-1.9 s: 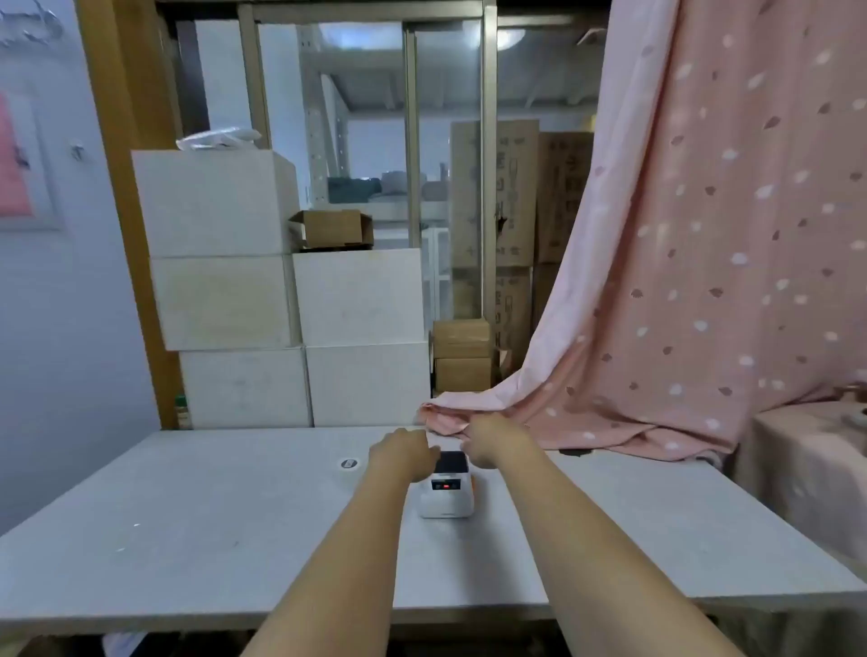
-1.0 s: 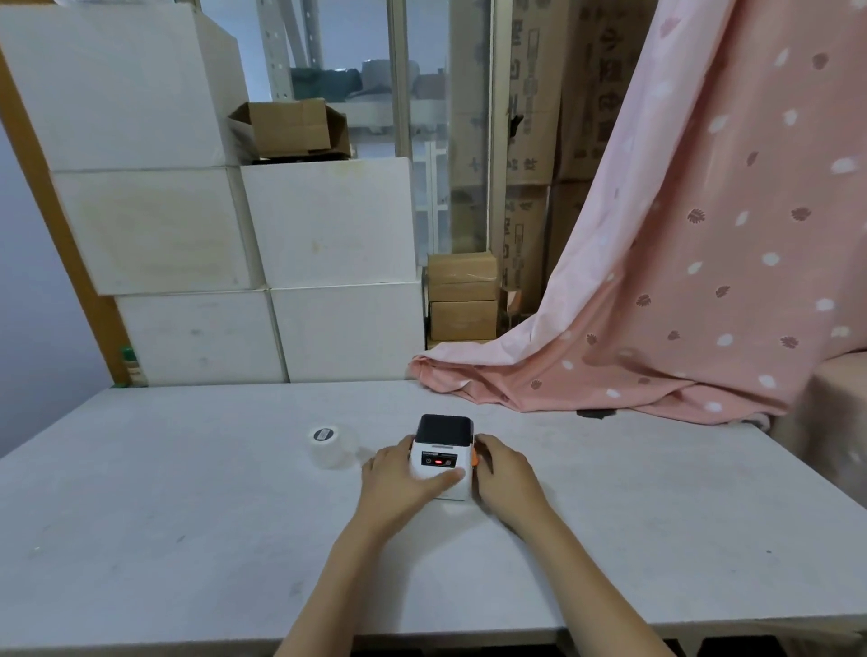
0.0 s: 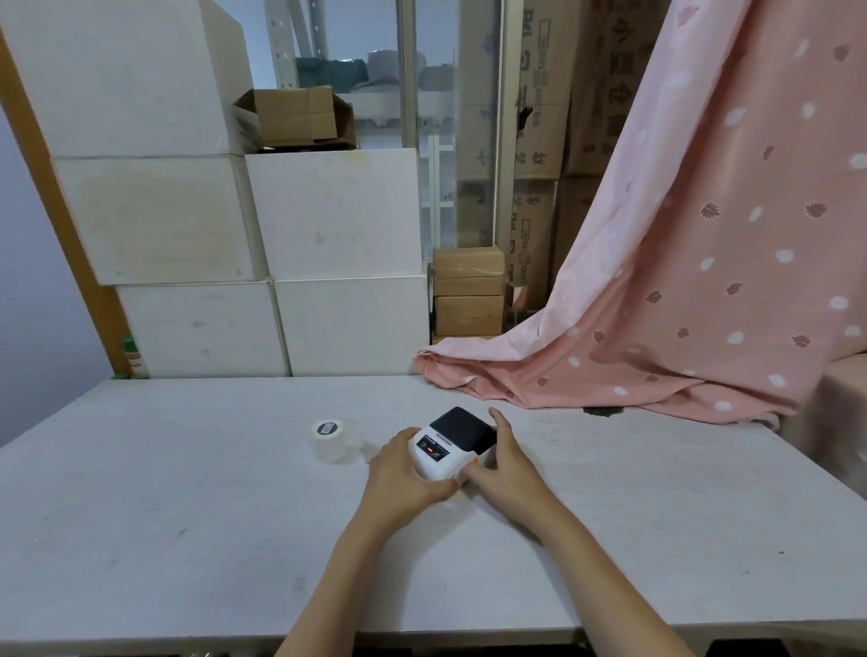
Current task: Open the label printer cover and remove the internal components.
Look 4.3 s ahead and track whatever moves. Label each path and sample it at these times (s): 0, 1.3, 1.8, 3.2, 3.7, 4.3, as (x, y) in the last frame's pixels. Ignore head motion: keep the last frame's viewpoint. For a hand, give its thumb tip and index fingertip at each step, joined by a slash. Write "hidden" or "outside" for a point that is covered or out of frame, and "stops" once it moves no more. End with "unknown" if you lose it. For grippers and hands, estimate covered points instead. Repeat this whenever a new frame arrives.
white label printer with black lid: (452, 446) (452, 446) (446, 448) (492, 470) (491, 474) (484, 469)
left hand: (460, 481)/(436, 438) (464, 474)/(419, 422) (466, 481)/(437, 440) (470, 488)/(472, 453) (459, 477)/(468, 459) (459, 481)/(458, 465)
right hand: (464, 466)/(490, 403) (458, 472)/(481, 399) (477, 476)/(448, 425) (500, 425)/(492, 421) (483, 451)/(479, 456) (471, 458)/(469, 448)

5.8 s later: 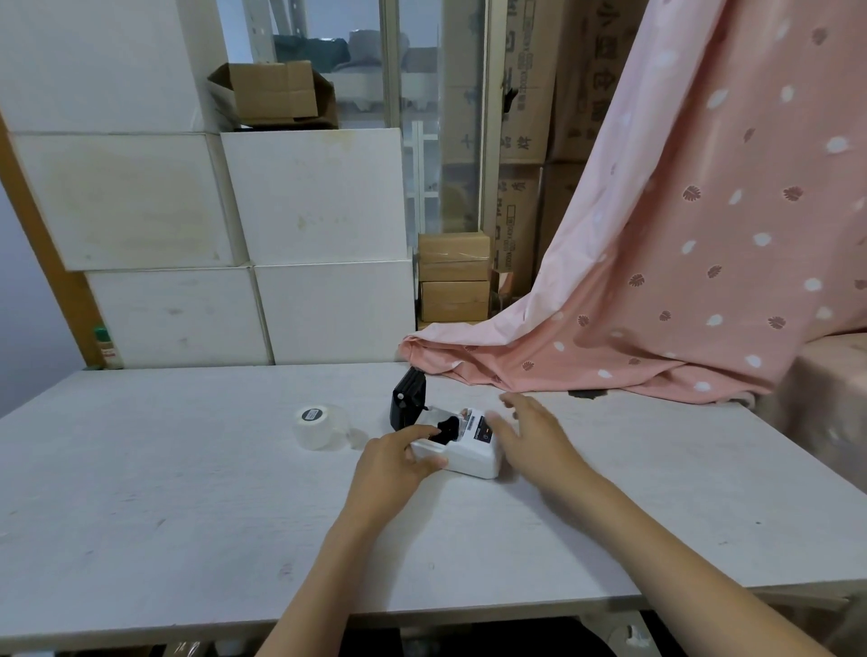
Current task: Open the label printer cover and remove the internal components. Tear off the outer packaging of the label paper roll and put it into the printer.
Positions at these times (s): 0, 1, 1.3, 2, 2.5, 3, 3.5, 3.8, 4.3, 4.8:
white label paper roll: (314, 427) (314, 427) (313, 421) (303, 385) (358, 346) (431, 343) (454, 369) (464, 359) (467, 363) (471, 365)
left hand: (444, 453)/(440, 427) (270, 397)/(269, 394) (284, 408)/(281, 406) (295, 382)/(304, 393) (347, 336)/(350, 337) (448, 365)/(436, 326) (478, 391)/(470, 350) (474, 386)/(476, 344) (477, 388)/(482, 351) (480, 390)/(481, 352)
right hand: (489, 410)/(502, 394) (317, 350)/(324, 341) (312, 428)/(320, 407) (295, 401)/(302, 370) (358, 355)/(352, 327) (430, 336)/(433, 361) (446, 378)/(445, 371) (453, 373)/(460, 369) (460, 377)/(469, 372) (460, 386)/(463, 387)

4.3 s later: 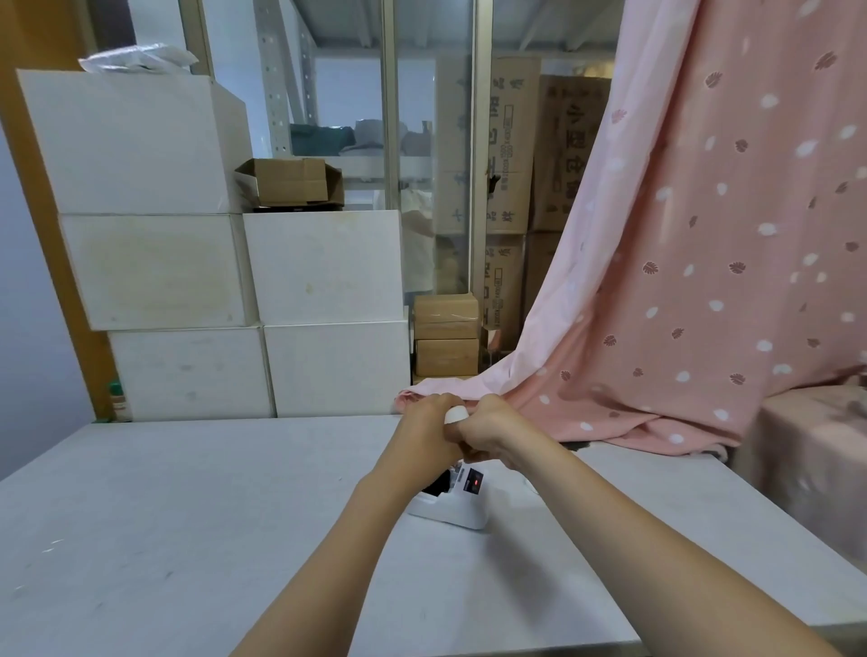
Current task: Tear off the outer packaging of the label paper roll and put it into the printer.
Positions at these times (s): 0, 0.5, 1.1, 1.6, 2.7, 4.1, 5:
white label paper roll: (457, 419) (461, 420) (465, 417) (458, 409) (426, 414) (444, 465) (434, 482)
left hand: (465, 443)/(469, 409) (468, 445)/(469, 409) (474, 453)/(472, 406) (471, 437)/(461, 408) (442, 400)/(442, 407) (429, 501)/(435, 484) (427, 503)/(425, 495)
right hand: (450, 433)/(458, 427) (450, 441)/(452, 442) (452, 444)/(450, 433) (445, 433)/(442, 430) (435, 419)/(424, 400) (448, 461)/(440, 438) (438, 480)/(426, 468)

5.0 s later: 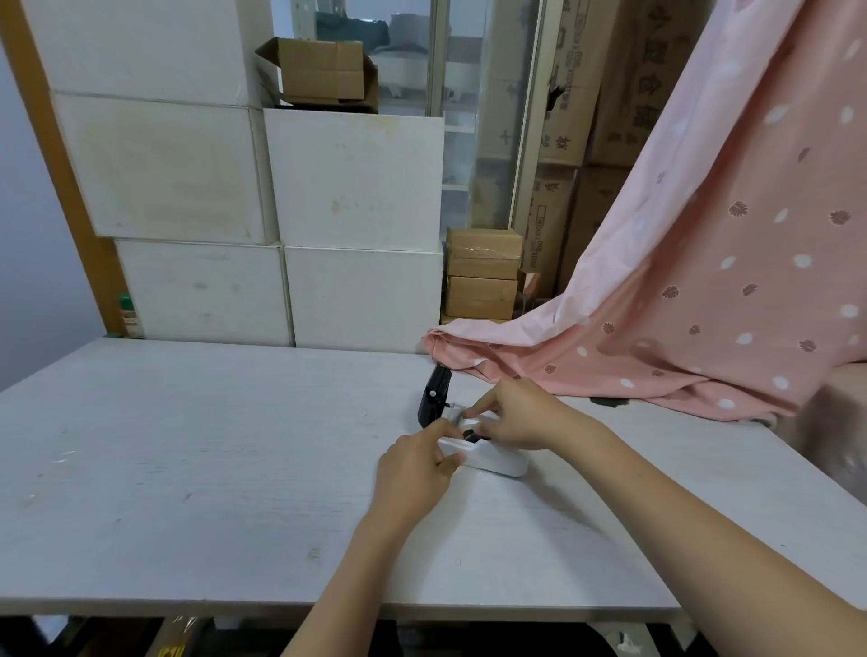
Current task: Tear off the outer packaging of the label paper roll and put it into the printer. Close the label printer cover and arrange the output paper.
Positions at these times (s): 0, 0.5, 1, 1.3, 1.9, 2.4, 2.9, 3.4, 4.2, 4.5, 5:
white label printer with black lid: (480, 446) (482, 445) (483, 444) (483, 444) (483, 444) (484, 443) (485, 441) (488, 440) (497, 438) stops
left hand: (461, 448)/(459, 440) (464, 456)/(464, 404) (460, 455)/(462, 406) (459, 454)/(463, 405) (458, 453)/(462, 407) (440, 424)/(439, 424) (443, 428)/(420, 380) (445, 430)/(429, 379) (481, 462)/(487, 414) stops
right hand: (474, 425)/(460, 412) (487, 422)/(462, 410) (489, 418)/(462, 408) (486, 425)/(461, 406) (492, 403)/(502, 421) (494, 414)/(503, 412) (514, 422)/(516, 421) (543, 429)/(541, 429) (542, 438)/(542, 440) (564, 420)/(545, 427) (555, 462)/(512, 424)

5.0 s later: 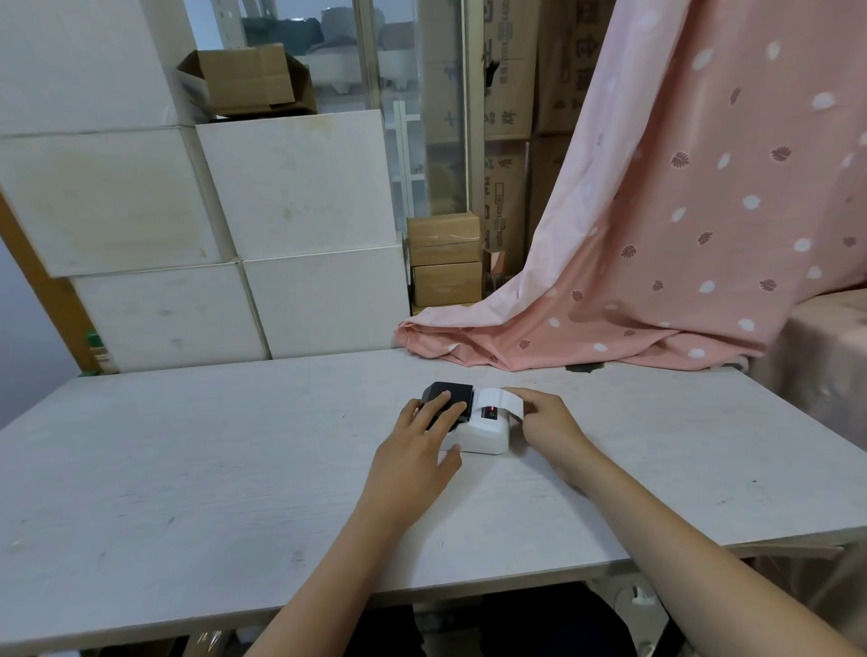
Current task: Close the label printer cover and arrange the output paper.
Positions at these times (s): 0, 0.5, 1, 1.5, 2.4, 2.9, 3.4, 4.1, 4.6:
white label printer with black lid: (469, 420) (467, 421) (451, 431) stops
left hand: (458, 442)/(460, 397) (466, 451)/(458, 405) (415, 413)/(415, 384) (423, 413)/(428, 394) (427, 409)/(439, 394) stops
right hand: (532, 434)/(486, 404) (526, 427)/(491, 403) (506, 433)/(486, 432) (482, 422)/(455, 404) (472, 423)/(448, 398) (463, 420)/(447, 398) (467, 419)/(454, 389) (475, 422)/(453, 390) (473, 429)/(447, 401)

